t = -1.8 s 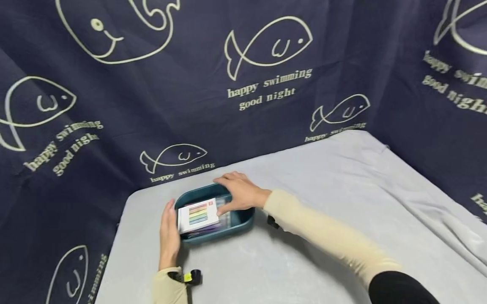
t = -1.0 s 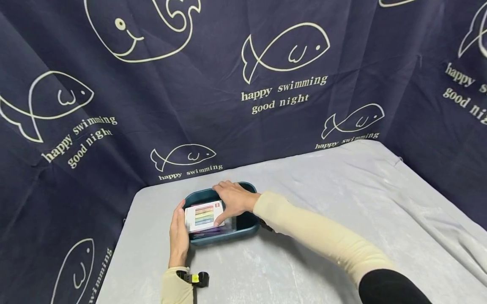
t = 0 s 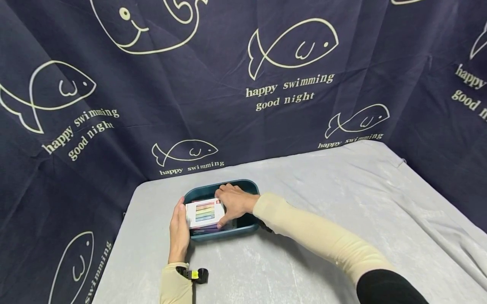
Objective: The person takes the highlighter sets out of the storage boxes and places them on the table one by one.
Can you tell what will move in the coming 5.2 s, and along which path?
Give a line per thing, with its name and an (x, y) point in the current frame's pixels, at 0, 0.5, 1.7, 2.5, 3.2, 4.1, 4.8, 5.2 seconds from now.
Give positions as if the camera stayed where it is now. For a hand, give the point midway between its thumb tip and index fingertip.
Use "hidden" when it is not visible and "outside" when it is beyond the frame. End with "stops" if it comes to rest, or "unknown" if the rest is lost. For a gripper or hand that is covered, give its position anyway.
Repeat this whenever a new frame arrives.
white highlighter box: (205, 213) (205, 214) (211, 211) (224, 204) (238, 196) (255, 186) (264, 178) (266, 176)
right hand: (220, 213) (220, 213) (228, 211) (241, 204) (254, 197) (271, 187) (281, 182) (282, 182)

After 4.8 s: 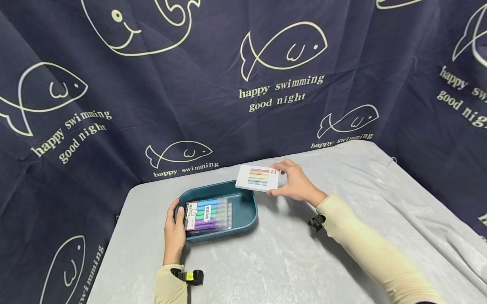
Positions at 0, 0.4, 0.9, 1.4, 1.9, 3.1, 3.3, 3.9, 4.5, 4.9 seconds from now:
white highlighter box: (257, 178) (260, 176) (262, 175) (263, 176) (264, 176) (279, 172) (281, 174) stops
right hand: (274, 181) (275, 182) (278, 181) (278, 182) (278, 183) (289, 181) (290, 182) (290, 186) (288, 187) (283, 181)

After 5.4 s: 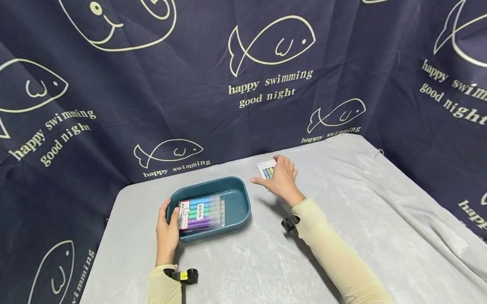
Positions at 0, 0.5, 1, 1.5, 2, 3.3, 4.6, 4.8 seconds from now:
right hand: (267, 168) (248, 171) (231, 181) (223, 190) (218, 197) (218, 211) stops

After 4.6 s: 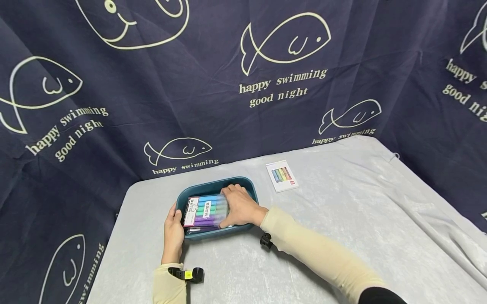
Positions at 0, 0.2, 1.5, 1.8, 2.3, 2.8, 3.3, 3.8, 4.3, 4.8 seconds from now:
clear pack of blue and purple highlighters: (207, 211) (207, 211) (220, 197) (223, 195) (230, 189) (241, 180) (251, 173) (265, 165) (271, 162) (279, 159)
right hand: (224, 212) (224, 210) (237, 201) (242, 198) (250, 193) (259, 186) (269, 179) (281, 172) (288, 170) (295, 167)

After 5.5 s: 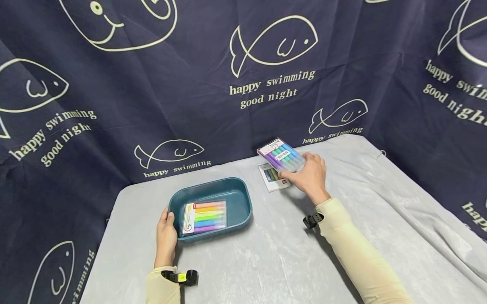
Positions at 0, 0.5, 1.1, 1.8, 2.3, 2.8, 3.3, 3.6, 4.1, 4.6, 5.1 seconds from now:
clear pack of blue and purple highlighters: (282, 156) (291, 159) (301, 163) (303, 169) stops
right hand: (297, 164) (305, 166) (314, 172) (315, 181) (314, 182) (310, 179) (299, 174) (290, 172) (274, 173) (254, 181) (238, 191)

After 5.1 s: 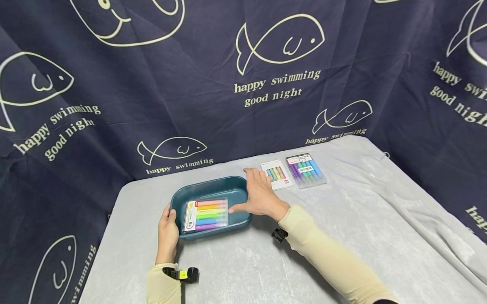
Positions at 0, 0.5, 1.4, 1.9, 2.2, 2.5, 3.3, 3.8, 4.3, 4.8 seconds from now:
clear pack of rainbow highlighters: (206, 215) (206, 215) (206, 215) (206, 215) (205, 215) (205, 214) (205, 215) (204, 215) (206, 213) (208, 204)
right hand: (241, 190) (230, 200) (222, 208) (223, 211) (224, 214) (225, 215) (226, 216) (226, 221) (225, 218) (230, 209)

